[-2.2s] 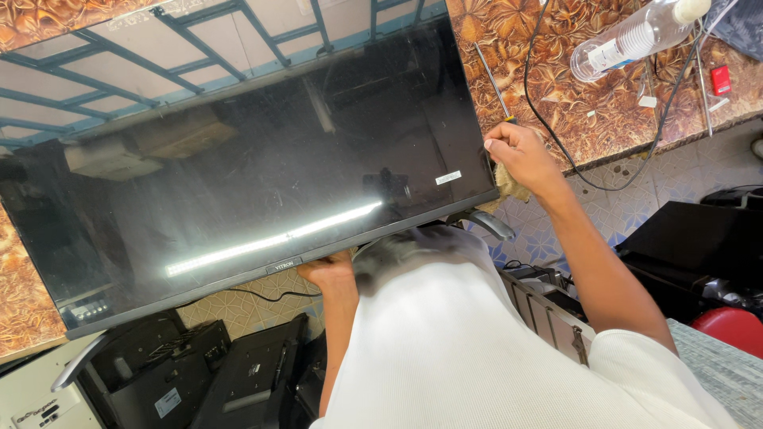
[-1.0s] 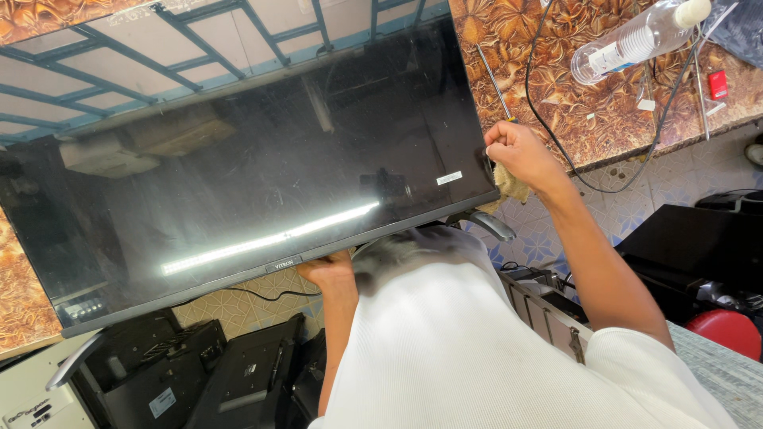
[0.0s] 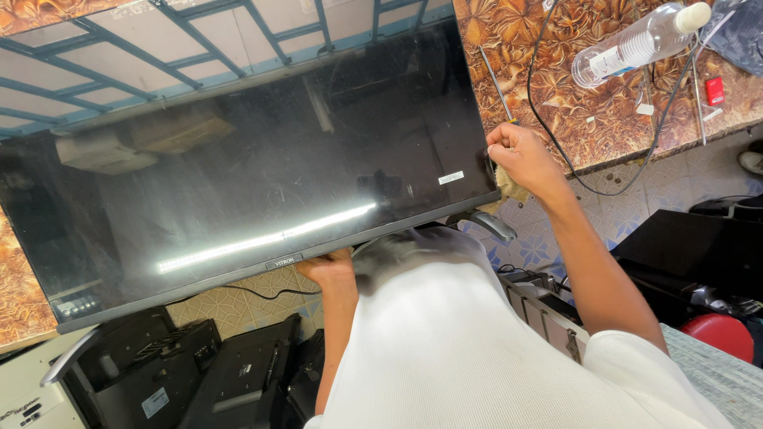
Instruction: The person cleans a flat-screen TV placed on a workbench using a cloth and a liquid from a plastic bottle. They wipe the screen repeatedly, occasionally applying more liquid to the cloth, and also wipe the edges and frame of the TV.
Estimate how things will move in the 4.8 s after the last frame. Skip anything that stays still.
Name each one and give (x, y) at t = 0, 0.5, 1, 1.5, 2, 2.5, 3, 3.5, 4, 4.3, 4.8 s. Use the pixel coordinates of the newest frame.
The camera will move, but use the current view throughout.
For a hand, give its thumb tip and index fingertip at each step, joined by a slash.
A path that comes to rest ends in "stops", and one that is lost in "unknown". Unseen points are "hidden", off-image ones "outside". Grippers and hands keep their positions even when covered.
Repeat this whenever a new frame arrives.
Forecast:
black flat-screen TV: (238, 135) (238, 135) (233, 140) (230, 155) (206, 169) (190, 157) (225, 151) (243, 163) (203, 220) (203, 220) (204, 185)
beige cloth: (510, 185) (510, 185) (510, 185) (514, 192) (422, 154) (311, 178) (403, 156) (447, 186) (413, 198) (351, 218) (241, 202)
left hand: (297, 248)/(304, 228) (302, 247)/(307, 227) (300, 250)/(301, 231) (301, 251)/(301, 234) (316, 253)/(307, 247) (318, 262)/(310, 253) (315, 261)/(310, 247) (310, 256)/(308, 252) (308, 281)/(319, 271) outside/(79, 420) outside
right hand: (495, 160)/(486, 156) (498, 164)/(487, 157) (507, 196)/(506, 151) (545, 207)/(530, 177) (474, 159)/(486, 89) (347, 222)/(373, 173) (419, 181)/(432, 134) (440, 199)/(439, 163) (430, 201)/(430, 169) (380, 218)/(391, 179) (328, 201)/(327, 170)

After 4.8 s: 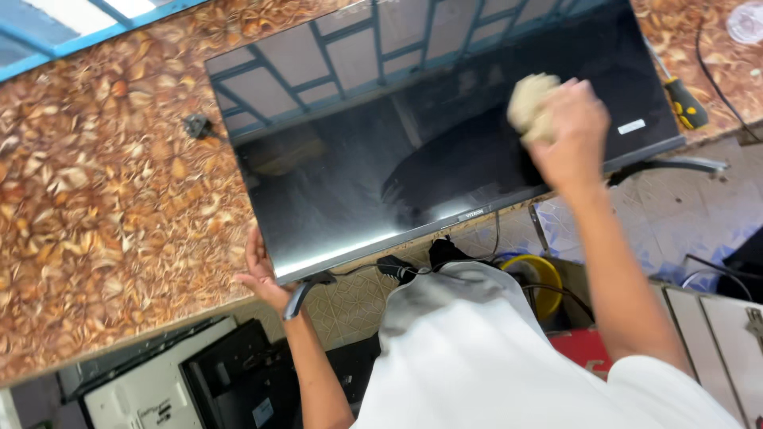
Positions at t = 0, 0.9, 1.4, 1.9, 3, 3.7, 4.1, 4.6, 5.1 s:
black flat-screen TV: (439, 133) (420, 134) (422, 127) (420, 127) (419, 125) (418, 123) (419, 124) (427, 114) (410, 120)
beige cloth: (536, 108) (597, 23) outside (577, 12) outside outside (569, 51) (592, 52) (592, 52)
clear plastic bottle with cream cap: (746, 24) (746, 24) (746, 24) (746, 24) (746, 24) (746, 24) (746, 24) (746, 24) outside
left hand: (237, 289)/(253, 239) (243, 285)/(264, 248) (245, 286)/(267, 257) (246, 286)/(268, 256) (242, 291)/(265, 261) (241, 292)/(264, 261) (241, 289)/(264, 259) (252, 277)/(269, 250) (234, 268)/(249, 250)
right hand: (535, 146)/(545, 112) (564, 58)/(583, 22) (559, 20)/outside (567, 41)/outside outside outside (566, 76)/(567, 36) unknown

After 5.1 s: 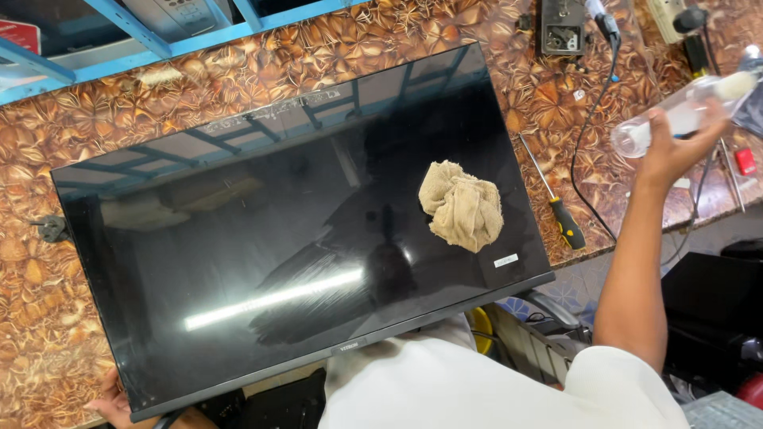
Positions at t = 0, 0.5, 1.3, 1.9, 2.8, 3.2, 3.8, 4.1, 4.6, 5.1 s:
black flat-screen TV: (300, 232) (303, 230) (308, 222) (308, 215) (314, 217) (319, 218) (325, 217) (322, 220) stops
beige cloth: (460, 206) (460, 206) (460, 206) (460, 206) (464, 180) (484, 128) (484, 122) (488, 120) stops
clear plastic bottle with cream cap: (682, 117) (550, 77) (554, 84) (586, 69) (585, 90) stops
left hand: (91, 413)/(117, 378) (102, 423)/(125, 392) (102, 418)/(125, 382) (104, 404)/(126, 371) (112, 410)/(133, 377) (117, 412)/(139, 377) (119, 412)/(140, 377) (118, 414)/(139, 379) stops
right hand: (654, 114)/(719, 108) (528, 116)/(526, 50) (534, 109)/(531, 73) (562, 79)/(606, 52) (455, 143)/(460, 138) (464, 80)/(470, 75) (452, 79)/(457, 75) (457, 78)/(463, 73) (465, 82)/(462, 81) (462, 81)/(458, 81)

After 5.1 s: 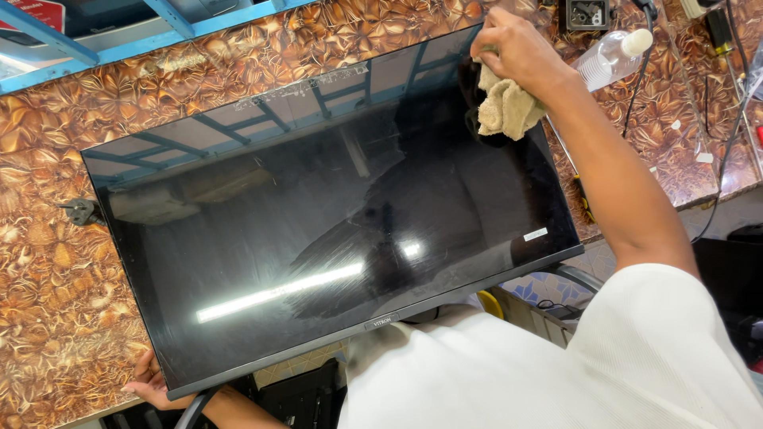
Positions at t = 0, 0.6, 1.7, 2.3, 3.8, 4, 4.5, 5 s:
beige cloth: (509, 101) (506, 102) (511, 141) (524, 139) (516, 137) (513, 135) stops
right hand: (478, 61)/(475, 62) (479, 61)/(480, 58) (483, 117)/(480, 117) (557, 129)/(559, 128) (489, 51)/(488, 53) (482, 56)/(482, 52) (480, 60)/(483, 64) (491, 61)/(487, 70)

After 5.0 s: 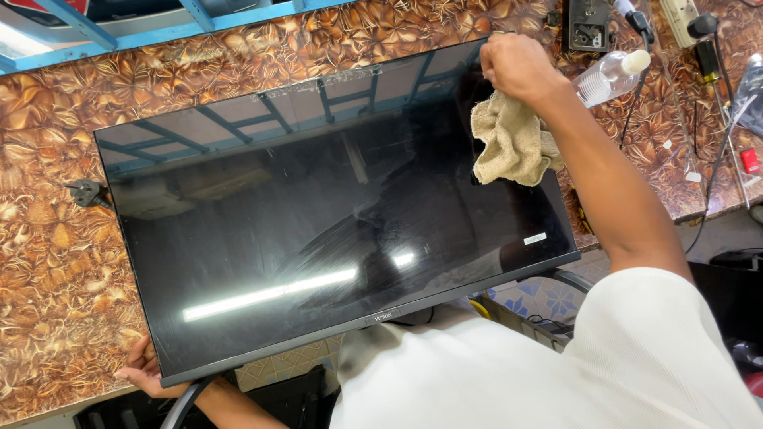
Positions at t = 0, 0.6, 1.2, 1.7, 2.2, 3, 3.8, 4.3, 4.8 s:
beige cloth: (513, 138) (509, 141) (512, 174) stops
clear plastic bottle with cream cap: (608, 95) (608, 95) (585, 92) (567, 94) (554, 132) (591, 81) (584, 95) (594, 99) (597, 96)
right hand: (497, 74)/(492, 82) (493, 100)/(500, 104) (594, 73)/(657, 46) (557, 76)/(566, 66) (501, 134)/(521, 125) (494, 75)/(550, 88) (494, 79)/(540, 87) (552, 72)/(585, 62) (622, 62)/(689, 42)

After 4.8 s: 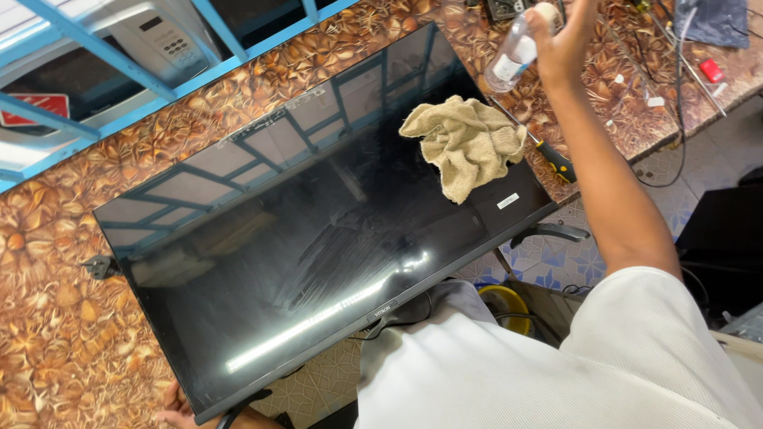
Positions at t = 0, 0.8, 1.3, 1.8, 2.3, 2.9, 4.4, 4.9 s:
beige cloth: (465, 143) (465, 125) (464, 128) (462, 123) (467, 121) (463, 120) (463, 115) (454, 138)
right hand: (529, 14)/outside (431, 68)/(429, 72) (421, 73)/(417, 76) (423, 64)/(418, 67) (430, 62)/(422, 66) (427, 61)/(419, 64) (424, 58)/(417, 60) (409, 115)/(405, 104)

